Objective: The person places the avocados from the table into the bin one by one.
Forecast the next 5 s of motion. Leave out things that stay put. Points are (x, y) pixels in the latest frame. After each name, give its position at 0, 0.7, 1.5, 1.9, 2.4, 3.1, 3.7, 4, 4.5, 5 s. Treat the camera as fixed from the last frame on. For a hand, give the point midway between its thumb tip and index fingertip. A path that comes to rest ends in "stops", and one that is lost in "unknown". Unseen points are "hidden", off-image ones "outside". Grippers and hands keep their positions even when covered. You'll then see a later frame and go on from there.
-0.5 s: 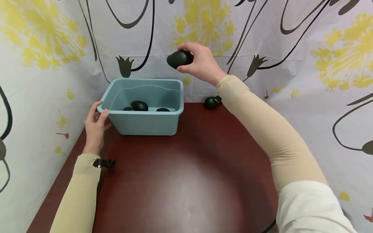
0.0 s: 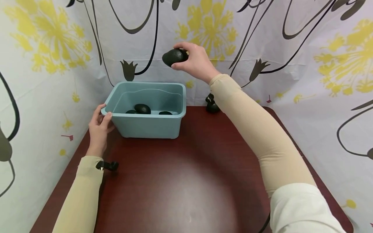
dark green avocado: (175, 58) (168, 62) (157, 108) hidden hidden hidden hidden hidden hidden hidden
right hand: (175, 57) (168, 61) (162, 71) (174, 71) (189, 74) (202, 85) (212, 95) (213, 99) (215, 104) (216, 108)

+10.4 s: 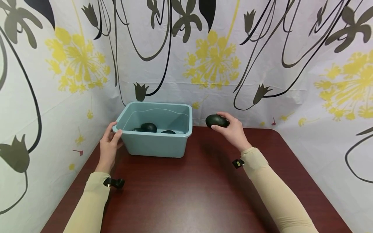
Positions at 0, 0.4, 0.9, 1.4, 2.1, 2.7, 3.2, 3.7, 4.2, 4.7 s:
dark green avocado: (217, 121) (216, 119) (213, 115) (211, 113) (205, 107) (196, 102) (191, 97) (183, 95) (179, 94) (176, 88)
right hand: (218, 120) (216, 117) (214, 113) (212, 111) (206, 105) (197, 100) (191, 95) (183, 92) (179, 92) (175, 86)

